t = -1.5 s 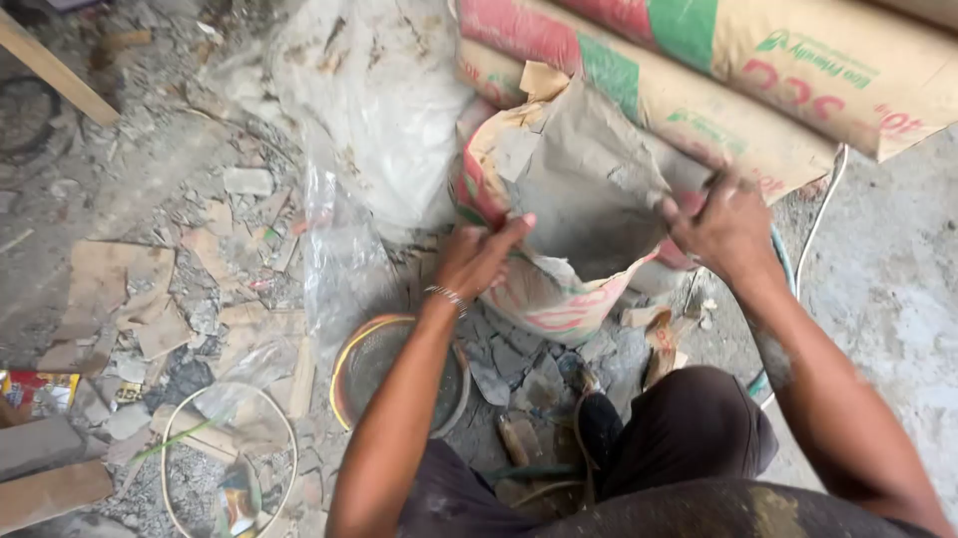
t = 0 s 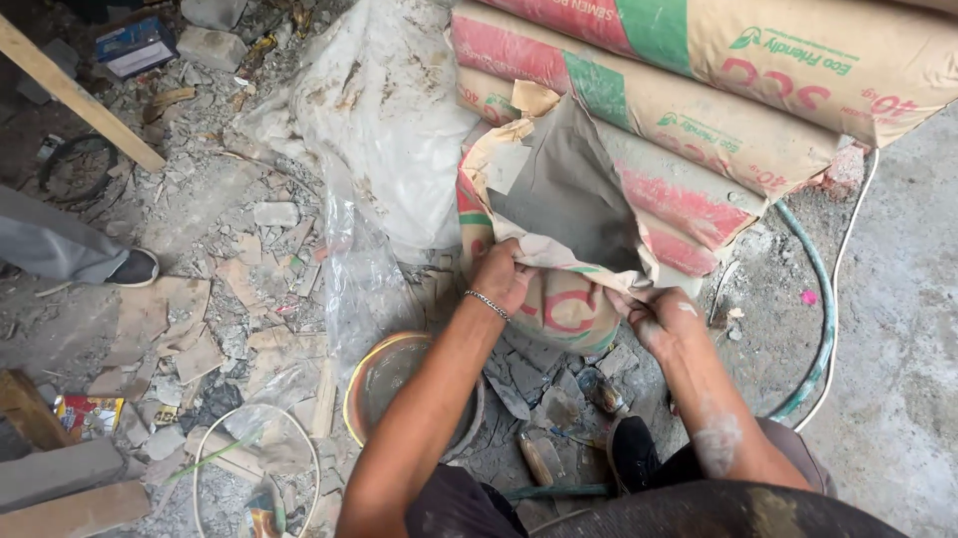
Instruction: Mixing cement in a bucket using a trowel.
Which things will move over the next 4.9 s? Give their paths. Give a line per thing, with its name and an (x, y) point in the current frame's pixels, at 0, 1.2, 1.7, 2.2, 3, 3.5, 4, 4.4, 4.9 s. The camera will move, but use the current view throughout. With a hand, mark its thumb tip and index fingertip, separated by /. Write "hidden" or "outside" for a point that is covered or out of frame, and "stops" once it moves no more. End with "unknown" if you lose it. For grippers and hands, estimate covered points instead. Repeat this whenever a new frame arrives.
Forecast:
open paper cement bag: (557, 232) (543, 257) (515, 213) (533, 217) (567, 291) (555, 275) (542, 265) (543, 267) (554, 271)
left hand: (523, 245)/(525, 235) (565, 181)/(580, 179) (559, 169)/(565, 119) (483, 167)/(487, 153) (507, 176)/(501, 173) (469, 204)/(448, 211) (453, 196)/(464, 195) (444, 202)/(461, 201) (515, 269)/(517, 269)
right hand: (643, 287)/(632, 273) (656, 269)/(648, 276) unknown

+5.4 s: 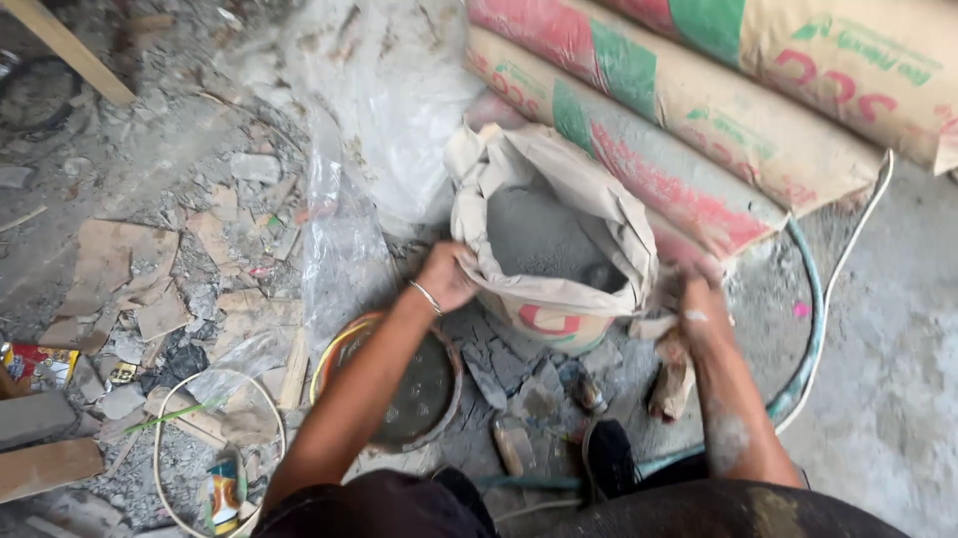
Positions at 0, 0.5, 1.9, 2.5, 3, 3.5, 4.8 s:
open paper cement bag: (551, 242) (548, 260) (582, 273) (573, 273) (559, 264) (544, 255) (550, 229)
left hand: (470, 250)/(483, 244) (511, 175)/(512, 153) (532, 214)/(555, 181) (517, 184)/(504, 163) (491, 233)/(493, 231) (463, 233)/(465, 235) (512, 274)/(524, 275)
right hand: (671, 266)/(663, 261) (643, 247)/(643, 262) (650, 305)/(686, 305) (663, 344)/(670, 362) (631, 337)/(636, 320) (630, 341)/(636, 333) (620, 265)/(646, 277)

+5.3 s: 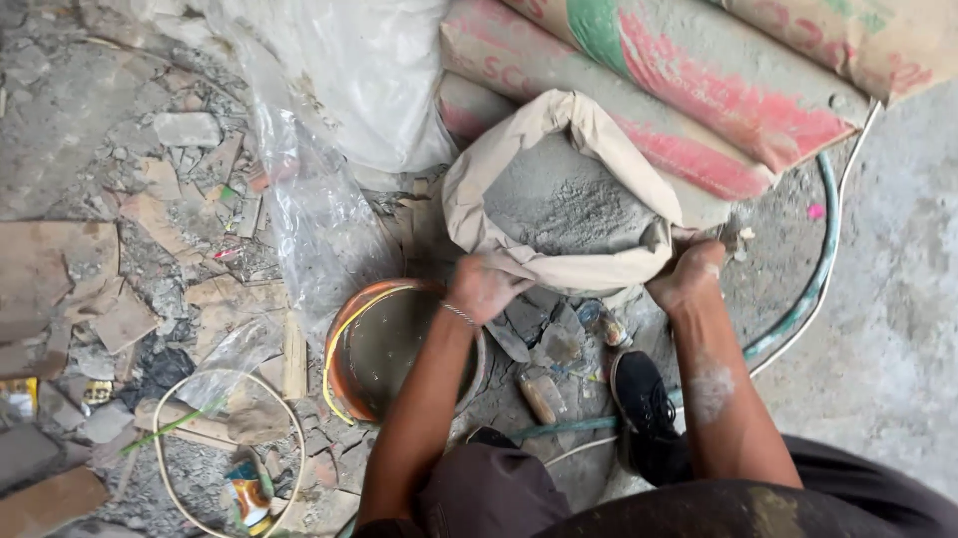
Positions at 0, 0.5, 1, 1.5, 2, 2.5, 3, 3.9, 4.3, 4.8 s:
open paper cement bag: (561, 197) (541, 211) (579, 218) (608, 171) (576, 163) (574, 158) (583, 184) (594, 152) stops
metal trowel with wooden handle: (554, 427) (554, 427) (554, 427) (554, 427) (563, 449) (589, 373) (696, 187) (593, 171) (584, 174) (612, 118)
left hand: (505, 267)/(517, 258) (465, 245)/(473, 241) (496, 235)/(483, 248) (528, 214)/(518, 217) (548, 201)/(506, 217) (560, 189)/(496, 207) (538, 191)/(464, 147) (541, 198)/(494, 166) (464, 189)/(435, 165) (298, 309)/(275, 284)
right hand: (684, 230)/(660, 224) (619, 262)/(619, 264) (685, 248)/(686, 235) (727, 244)/(751, 234) (532, 388)/(546, 380) (589, 389)/(578, 375) (778, 214)/(795, 194) (625, 192)/(624, 179) (602, 176)/(615, 171) (666, 129)/(662, 113)

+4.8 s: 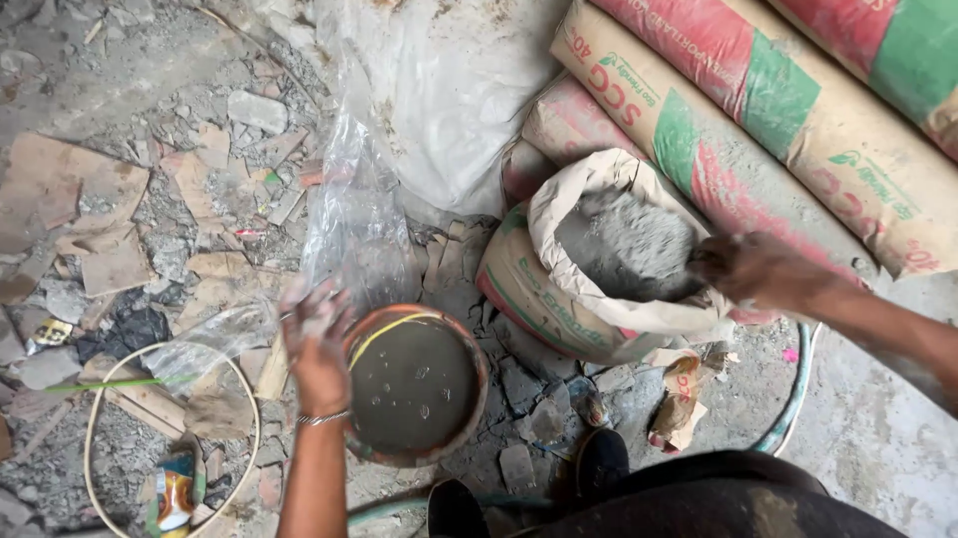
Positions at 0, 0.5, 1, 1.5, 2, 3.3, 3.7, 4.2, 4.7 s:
metal trowel with wooden handle: (666, 251) (532, 279) (410, 395) (403, 392) (396, 395) (648, 261) (620, 267) (631, 252) (664, 251)
left hand: (324, 314)/(303, 280) (366, 423)/(348, 413) (357, 399)/(349, 394) (350, 395)/(356, 388) (348, 399)/(350, 387) (333, 407)/(336, 391) (335, 412)/(337, 397) (329, 406)/(332, 391) (342, 394)/(343, 380)
right hand: (700, 274)/(694, 260) (614, 297)/(611, 303) (467, 400)/(478, 390) (457, 409)/(470, 396) (465, 404)/(469, 389) (687, 284)/(687, 284) (631, 277)/(641, 271) (684, 278)/(675, 260) (726, 280)/(736, 287)

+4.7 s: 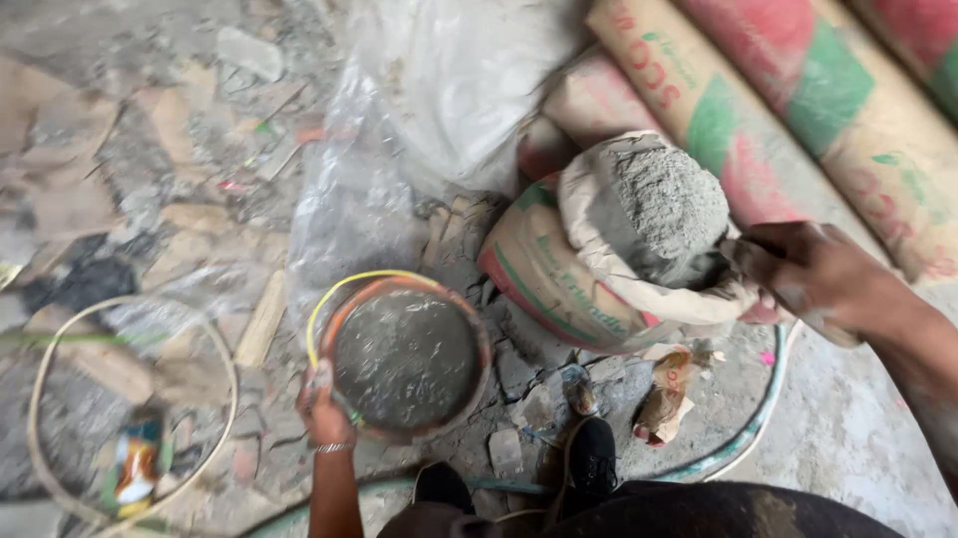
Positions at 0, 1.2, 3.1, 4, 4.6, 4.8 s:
metal trowel with wooden handle: (692, 221) (432, 359) (766, 235) (615, 255) (642, 227) (682, 223)
left hand: (323, 366)/(324, 352) (325, 369)/(320, 352) (318, 379)/(318, 370) stops
right hand: (734, 256)/(739, 265) (455, 383)/(463, 384) (802, 253)/(818, 259) (627, 268)/(636, 270) (669, 247)/(660, 249) (715, 244)/(706, 252)

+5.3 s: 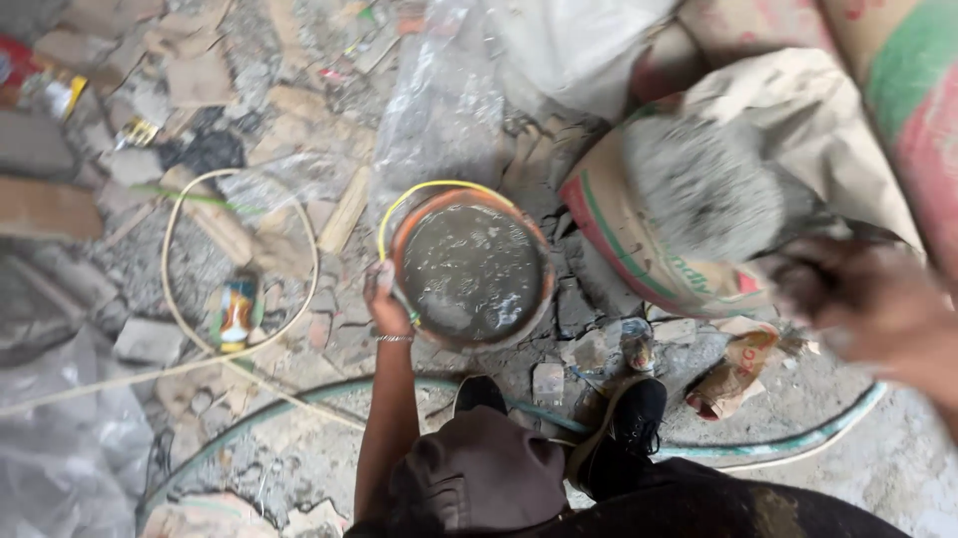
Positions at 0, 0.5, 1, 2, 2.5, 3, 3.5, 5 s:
metal trowel with wooden handle: (733, 221) (491, 283) (481, 293) (488, 294) (518, 266) (653, 234) (754, 211) (821, 212)
right hand: (781, 296)/(763, 270) (510, 315)/(517, 313) (506, 318)/(510, 319) (509, 330)/(515, 327) (588, 334)/(570, 313) unknown

